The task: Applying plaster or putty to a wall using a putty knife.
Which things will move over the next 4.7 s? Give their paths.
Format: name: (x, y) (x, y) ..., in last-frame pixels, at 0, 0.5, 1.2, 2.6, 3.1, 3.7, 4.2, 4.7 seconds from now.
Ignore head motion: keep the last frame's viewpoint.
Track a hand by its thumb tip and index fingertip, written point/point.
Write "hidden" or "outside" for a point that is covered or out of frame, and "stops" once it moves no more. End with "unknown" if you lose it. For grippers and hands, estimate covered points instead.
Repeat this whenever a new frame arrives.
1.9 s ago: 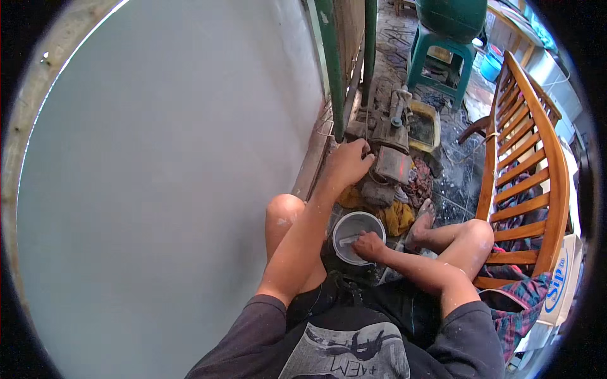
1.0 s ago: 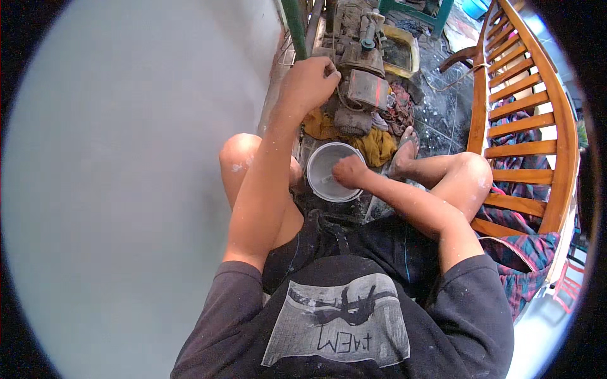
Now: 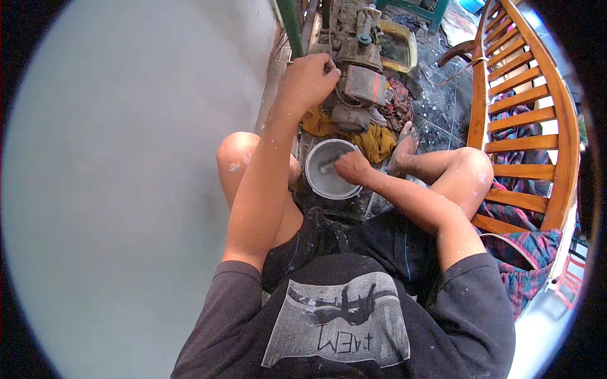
flat paintbrush: (328, 167) (334, 168) (333, 168) (329, 173) (325, 167) (335, 167) (338, 154) (332, 161)
right hand: (343, 170)/(346, 172) (338, 163)/(344, 157) (341, 176)/(345, 177) (338, 179)/(342, 178) (335, 166)/(342, 167) (342, 163)/(346, 164) (348, 159)/(351, 160) (339, 172)/(342, 173)

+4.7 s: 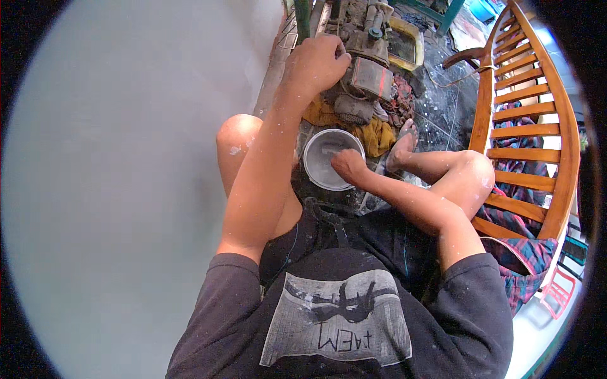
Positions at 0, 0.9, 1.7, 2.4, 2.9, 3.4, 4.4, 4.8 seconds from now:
left hand: (345, 57)/(337, 54) (348, 55)/(336, 49) (349, 56)/(337, 50) (350, 56)/(338, 49) (349, 55)/(337, 48) (350, 54)/(337, 47) (342, 47)/(331, 40) (348, 54)/(337, 51)
right hand: (338, 164)/(340, 165) (337, 156)/(340, 159) (339, 161)/(342, 162) (336, 163)/(339, 165) (340, 155)/(347, 156) (338, 162)/(341, 163) (343, 143)/(348, 146) (341, 159)/(344, 162)

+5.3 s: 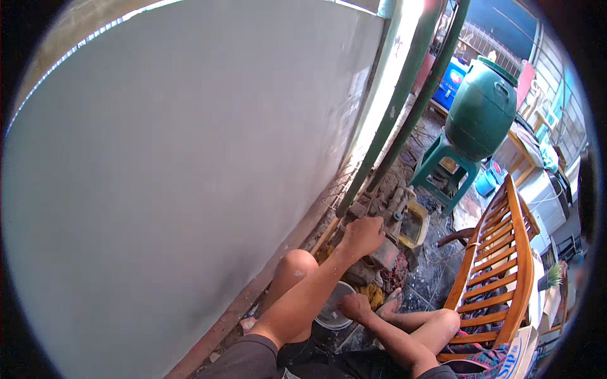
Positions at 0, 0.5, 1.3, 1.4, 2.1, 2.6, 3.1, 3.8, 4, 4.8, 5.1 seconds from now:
flat paintbrush: (334, 312) (337, 307) (332, 311) (339, 300) (342, 305) (351, 301) (348, 304) (344, 305) (350, 292) (338, 307) (345, 304)
left hand: (382, 234)/(376, 229) (382, 235)/(376, 232) (380, 235)/(374, 232) (381, 234)/(376, 232) (381, 235)/(377, 232) (384, 230)/(379, 228) (386, 233)/(381, 230) (386, 239)/(382, 234) (382, 239)/(381, 238) (374, 246)/(373, 245) (379, 247)/(378, 246)
right hand: (340, 303)/(347, 306) (340, 303)/(350, 304) (336, 308)/(344, 308) (340, 301)/(347, 302) (344, 307)/(351, 306) (353, 302)/(364, 302) (348, 306)/(354, 305) (345, 306)/(353, 305) (347, 296)/(357, 295) (343, 307)/(351, 303) (346, 306)/(358, 306)

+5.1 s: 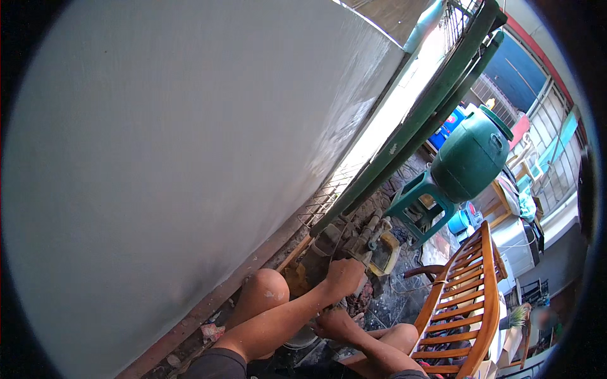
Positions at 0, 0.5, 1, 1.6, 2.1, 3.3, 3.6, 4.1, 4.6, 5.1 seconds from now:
flat paintbrush: (312, 324) (313, 324) (322, 315) (333, 313) (333, 313) (304, 304) (339, 201) (389, 92) (400, 107) (368, 119)
left hand: (355, 275)/(354, 274) (355, 278)/(353, 275) (359, 278)/(357, 275) (356, 284)/(353, 279) (355, 286)/(348, 280) (304, 313)/(306, 322) (331, 222)/(329, 233) (389, 105)/(389, 116) (400, 118)/(399, 127) (373, 139)/(364, 146)
right hand: (313, 327)/(324, 327) (319, 328)/(327, 324) (331, 313)/(337, 311) (350, 309)/(352, 308) (351, 309)/(356, 308) (357, 301)/(366, 300) (348, 307)/(355, 304) (340, 314)/(343, 311) (349, 311)/(354, 305) (333, 309)/(337, 299)

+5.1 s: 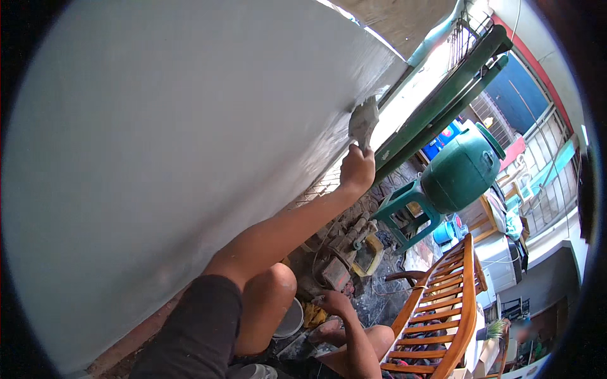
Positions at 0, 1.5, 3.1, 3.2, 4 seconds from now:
flat paintbrush: (363, 124) (357, 111) (381, 95) (382, 96) (375, 98)
left hand: (366, 144)/(356, 150) (358, 127)/(358, 141) (388, 116)/(382, 125) (389, 111)/(383, 121) (374, 112)/(373, 123)

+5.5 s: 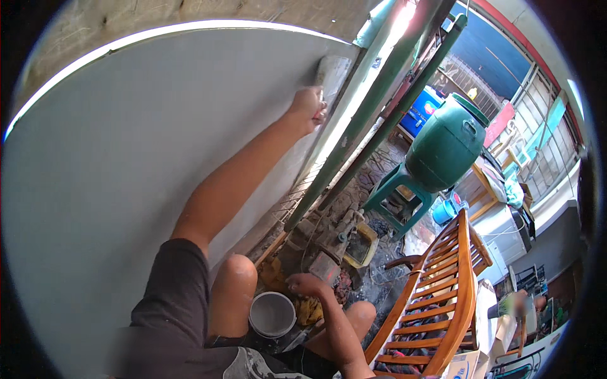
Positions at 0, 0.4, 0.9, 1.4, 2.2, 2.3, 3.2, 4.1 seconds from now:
flat paintbrush: (324, 74) (356, 67) (331, 40) (330, 62) (355, 54) (351, 56) (363, 66) (330, 58)
left hand: (319, 85)/(320, 97) (357, 82)/(358, 89) (335, 55)/(336, 60) (331, 76)/(332, 85) (358, 65)/(360, 66) (353, 66)/(353, 69) (358, 75)/(356, 81) (330, 70)/(328, 77)
right hand: (292, 288)/(288, 280) (299, 288)/(298, 282) (300, 285)/(297, 277) (292, 289)/(288, 283) (310, 299)/(311, 296) (307, 299)/(308, 297) (296, 302)/(295, 299) (285, 298)/(279, 292)

